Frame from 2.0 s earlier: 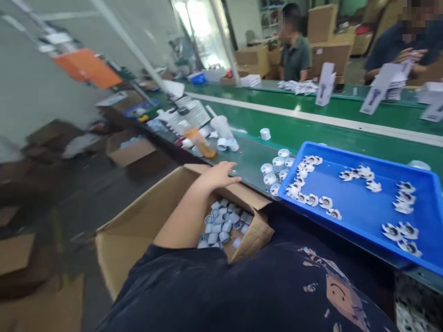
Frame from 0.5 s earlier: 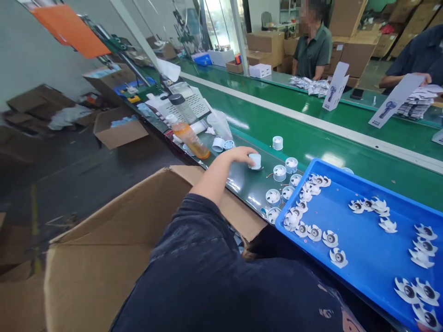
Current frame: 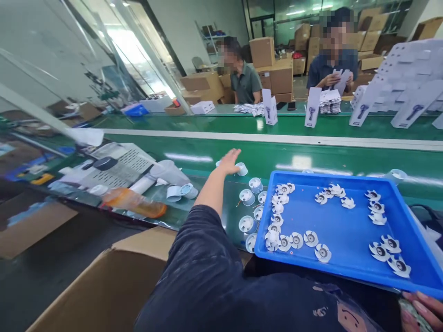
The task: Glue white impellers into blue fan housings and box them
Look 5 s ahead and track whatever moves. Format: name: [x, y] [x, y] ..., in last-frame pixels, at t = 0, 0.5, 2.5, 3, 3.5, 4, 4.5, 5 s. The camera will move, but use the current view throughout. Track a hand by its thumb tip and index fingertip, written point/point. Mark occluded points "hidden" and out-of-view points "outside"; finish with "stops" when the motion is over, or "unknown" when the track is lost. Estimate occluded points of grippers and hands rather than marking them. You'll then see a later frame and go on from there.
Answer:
light blue fan housing: [241, 169] [285, 167] [300, 166] stops
light blue fan housing: hidden hidden hidden hidden [338, 296] [397, 296] [389, 298] [323, 213]
left hand: [238, 170]/[239, 156] [277, 172]/[284, 162] [220, 273]/[216, 268] unknown

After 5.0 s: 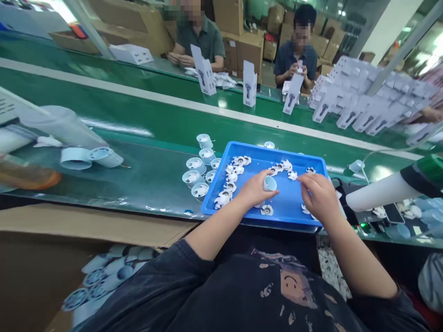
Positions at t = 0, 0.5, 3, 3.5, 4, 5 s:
white glue dispenser with green cap: [391, 189] [391, 189] hidden [404, 179] [381, 195] [360, 189]
light blue fan housing: [270, 184] [275, 180] [194, 137] stops
light blue fan housing: hidden hidden hidden hidden [182, 217] [296, 232]
right hand: [294, 184]/[298, 176] [284, 178]/[287, 175] unknown

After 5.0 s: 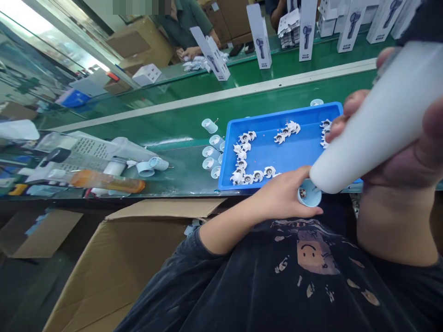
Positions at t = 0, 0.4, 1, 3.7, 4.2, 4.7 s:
white glue dispenser with green cap: [384, 120] [420, 141] hidden hidden outside [423, 110]
light blue fan housing: [309, 193] [226, 189] [234, 180] [202, 123] stops
left hand: [315, 211]/[317, 179] [238, 193]/[235, 180] [245, 189]/[243, 169] unknown

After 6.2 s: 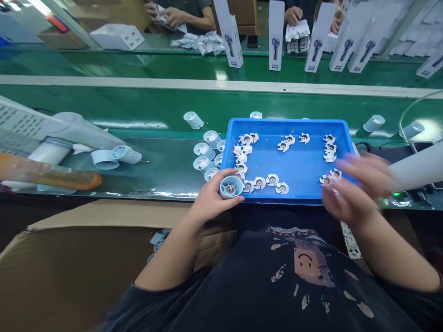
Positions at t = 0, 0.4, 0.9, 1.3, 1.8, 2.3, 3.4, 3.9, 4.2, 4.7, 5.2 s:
white glue dispenser with green cap: [419, 168] [419, 168] [419, 168] [419, 168] hidden hidden hidden outside outside outside [414, 167]
light blue fan housing: [231, 188] [207, 195] [248, 183] [250, 187] [250, 204] [170, 157] [194, 184] stops
white impeller: [283, 146] [283, 162] [287, 166] [248, 185] [207, 171] [167, 157] [194, 184] stops
left hand: [243, 196]/[237, 171] [214, 206]/[211, 184] [249, 197]/[248, 170] [252, 192]/[250, 175] [251, 207]/[247, 197] [192, 162]/[167, 147] unknown

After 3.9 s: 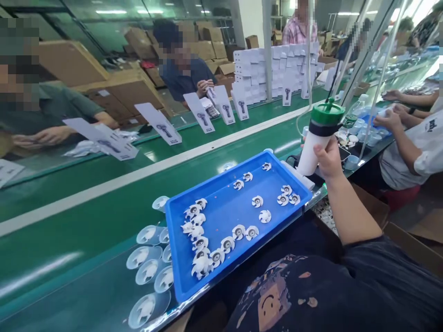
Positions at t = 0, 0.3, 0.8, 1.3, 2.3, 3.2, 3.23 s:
white glue dispenser with green cap: [317, 140] [320, 152] [275, 189] [269, 196] hidden [287, 199] [287, 199]
light blue fan housing: hidden hidden [278, 240] [285, 232] [181, 297] [232, 248] [233, 249]
white impeller: [257, 201] [257, 201] [257, 201] [257, 201] [257, 192] [245, 231] [244, 234]
right hand: [315, 143]/[321, 124] [319, 159]/[317, 143] [311, 137]/[267, 166] [330, 127]/[261, 161] [261, 195]/[258, 195] [222, 253]/[217, 246] [222, 255]/[216, 251]

